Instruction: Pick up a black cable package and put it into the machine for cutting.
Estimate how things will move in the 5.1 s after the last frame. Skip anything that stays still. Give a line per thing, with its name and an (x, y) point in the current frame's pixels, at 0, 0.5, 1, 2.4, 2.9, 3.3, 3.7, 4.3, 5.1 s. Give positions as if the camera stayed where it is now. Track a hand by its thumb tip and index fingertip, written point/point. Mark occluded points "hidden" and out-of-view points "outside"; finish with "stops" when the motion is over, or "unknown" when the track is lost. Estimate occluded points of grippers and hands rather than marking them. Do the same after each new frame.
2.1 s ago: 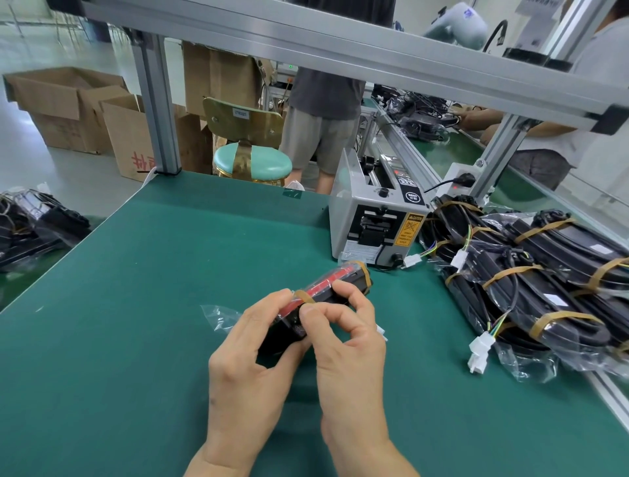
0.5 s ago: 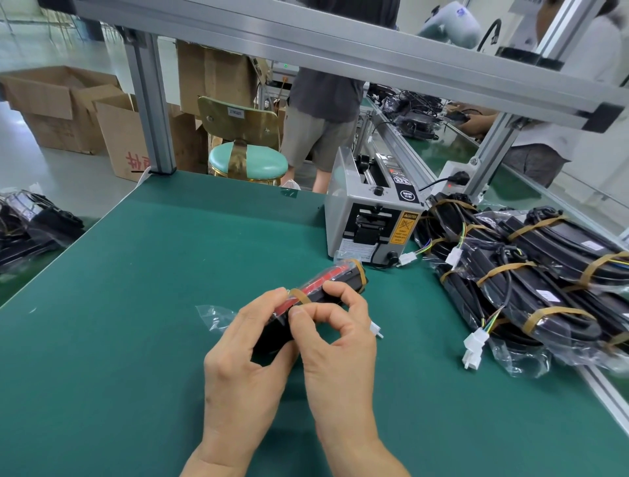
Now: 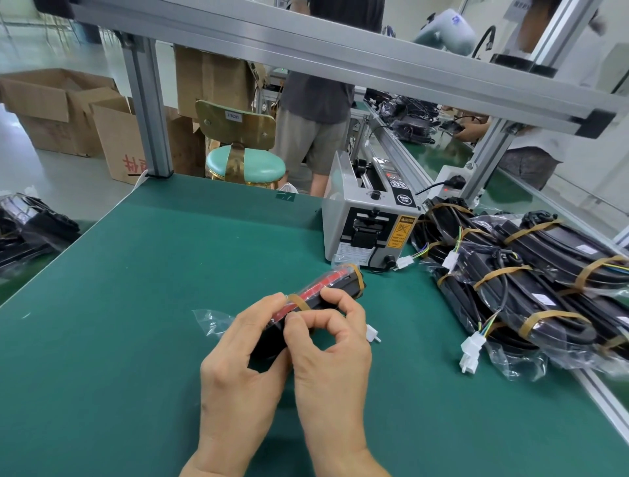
bagged black cable package with tan bands: (301, 311) (304, 310) (302, 308) (313, 306) (316, 310) (313, 309) (318, 310) stops
left hand: (297, 346)/(284, 300) (300, 351)/(287, 304) (301, 345)/(288, 298) (327, 283)/(331, 276) (313, 296)/(317, 300) (317, 280)/(315, 287) (316, 276)/(315, 285) (316, 279)/(316, 287) (319, 284)/(319, 294)
right hand: (286, 316)/(285, 326) (286, 321)/(298, 314) (288, 307)/(306, 294) (376, 248)/(368, 256) (371, 220)/(376, 226) (370, 221)/(374, 228) (349, 293)/(342, 299) (341, 293)/(335, 297) (341, 297)/(342, 306)

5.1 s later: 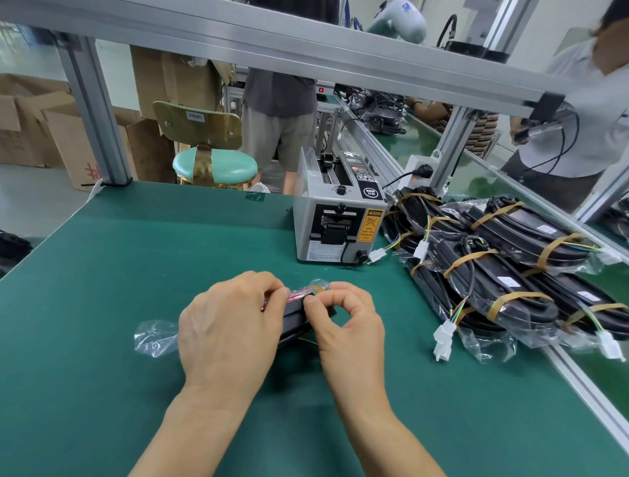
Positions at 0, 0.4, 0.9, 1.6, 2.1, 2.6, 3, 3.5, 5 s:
bagged black cable package with tan bands: (285, 318) (284, 318) (284, 318) (283, 319) (284, 320) (284, 319) (284, 319) (284, 320) (270, 325)
left hand: (282, 289)/(283, 299) (282, 287)/(282, 295) (283, 284)/(282, 292) (281, 288)/(281, 296) (284, 287)/(282, 296) (282, 291)/(282, 300) (283, 290)/(282, 299) (283, 287)/(281, 296) (248, 364)/(250, 283)
right hand: (307, 299)/(308, 309) (320, 295)/(315, 295) (319, 289)/(317, 298) (311, 294)/(311, 306) (303, 295)/(311, 307) (307, 295)/(315, 306) (303, 296)/(314, 307) (308, 295)/(309, 264) (305, 331)/(307, 285)

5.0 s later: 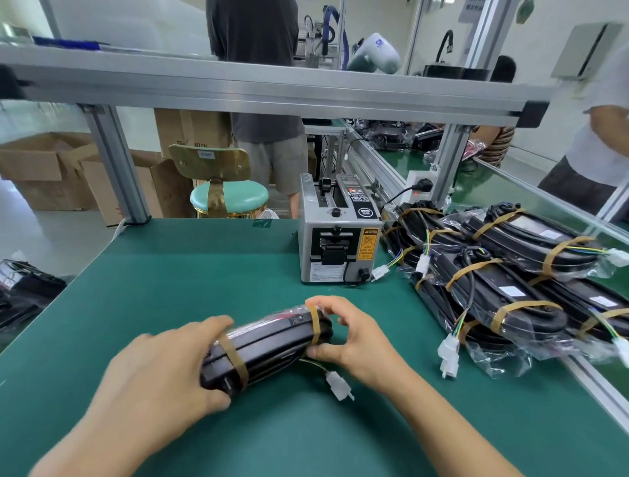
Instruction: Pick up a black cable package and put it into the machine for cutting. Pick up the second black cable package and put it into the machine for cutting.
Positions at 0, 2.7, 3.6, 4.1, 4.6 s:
bagged black cable package with tan bands: (267, 348) hidden (146, 243) stops
bagged black cable package with tan bands: (526, 239) (526, 239) (518, 233) (490, 229) (278, 340)

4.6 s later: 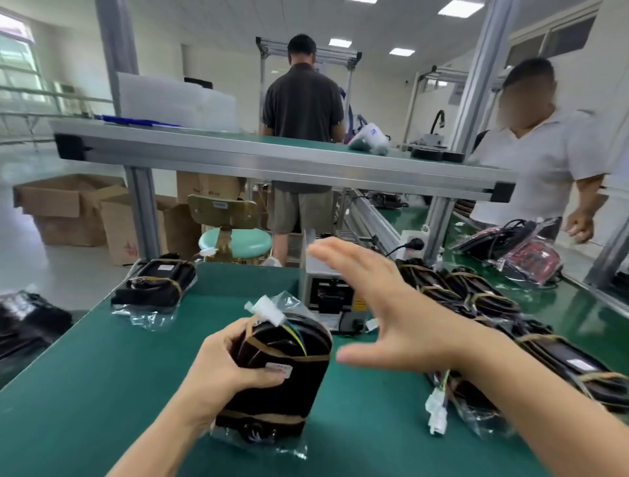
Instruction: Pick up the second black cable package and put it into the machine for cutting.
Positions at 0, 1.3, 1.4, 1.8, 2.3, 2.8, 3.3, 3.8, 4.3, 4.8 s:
bagged black cable package with tan bands: (275, 379) (260, 375) (259, 376) (239, 358) (253, 361) (252, 357) (254, 366) stops
left hand: (285, 391)/(282, 336) (266, 380)/(267, 324) (268, 387)/(270, 329) (259, 376)/(249, 325) (279, 375)/(266, 327) (275, 373)/(262, 323) (279, 378)/(265, 328) (282, 375)/(266, 331) stops
right hand: (334, 351)/(308, 254) (258, 314)/(259, 315) (262, 308)/(262, 312) (291, 303)/(285, 307) (341, 293)/(339, 294) (331, 290)/(336, 295) (280, 345)/(279, 352) (280, 350)/(278, 357) stops

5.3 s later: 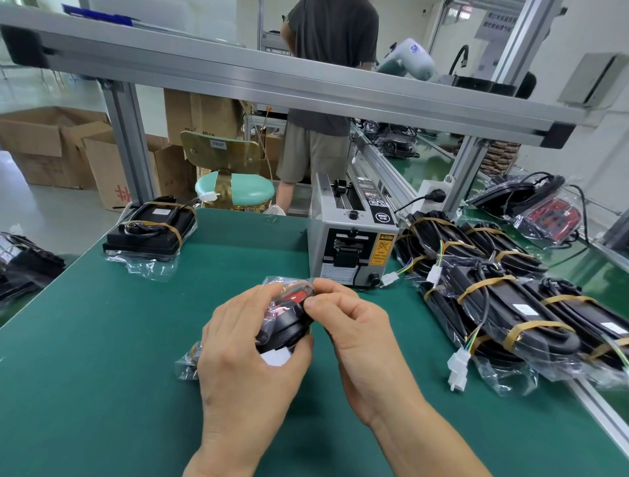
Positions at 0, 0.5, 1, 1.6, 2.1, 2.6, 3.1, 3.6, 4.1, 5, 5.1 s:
bagged black cable package with tan bands: (273, 325) (276, 327) (275, 327) (272, 324) (271, 317) (291, 333) (287, 348) (287, 347) (288, 351) (254, 324) (261, 325)
left hand: (304, 334)/(287, 286) (308, 338)/(289, 289) (303, 336)/(289, 288) (304, 335)/(293, 279) (252, 340)/(241, 279) (274, 330)/(265, 291) (254, 318)/(264, 319) (277, 347)/(266, 320) (278, 299)/(273, 314) (247, 372)/(241, 312) (252, 373)/(244, 314)
right hand: (302, 308)/(294, 316) (301, 314)/(302, 324) (288, 319)/(307, 287) (295, 314)/(307, 301) (292, 372)/(308, 284) (301, 350)/(301, 292) (288, 323)/(288, 315) (281, 291)/(288, 300) (283, 291)/(293, 305) (362, 254)/(354, 264) (366, 254)/(360, 261)

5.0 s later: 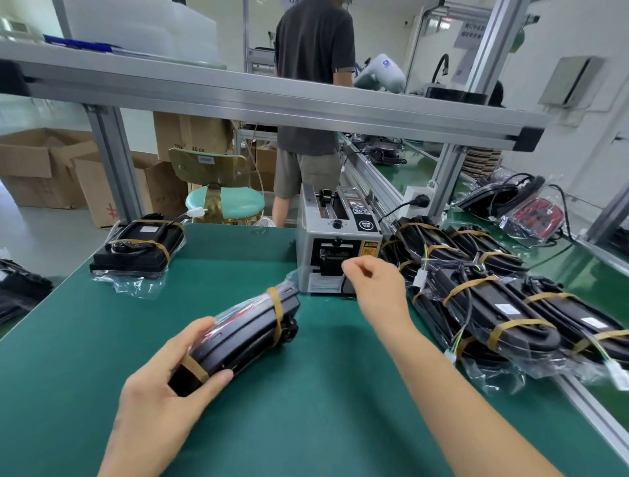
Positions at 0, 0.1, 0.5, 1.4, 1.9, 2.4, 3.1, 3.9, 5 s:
bagged black cable package with tan bands: (239, 337) (246, 338) (245, 341) (258, 344) (256, 346) (256, 345) (258, 347) (225, 369) (253, 357)
left hand: (234, 386)/(225, 326) (239, 387)/(228, 328) (243, 389)/(224, 326) (259, 388)/(240, 333) (258, 386)/(239, 332) (259, 386)/(240, 331) (259, 386)/(243, 332) (202, 410)/(212, 326) (281, 362)/(288, 317)
right hand: (345, 263)/(339, 272) (351, 262)/(345, 269) (338, 250)/(345, 257) (253, 342)/(250, 351) (245, 349)/(242, 353) (247, 348)/(247, 353) (247, 343)/(279, 298) (298, 325)/(291, 328) (350, 253)/(348, 255)

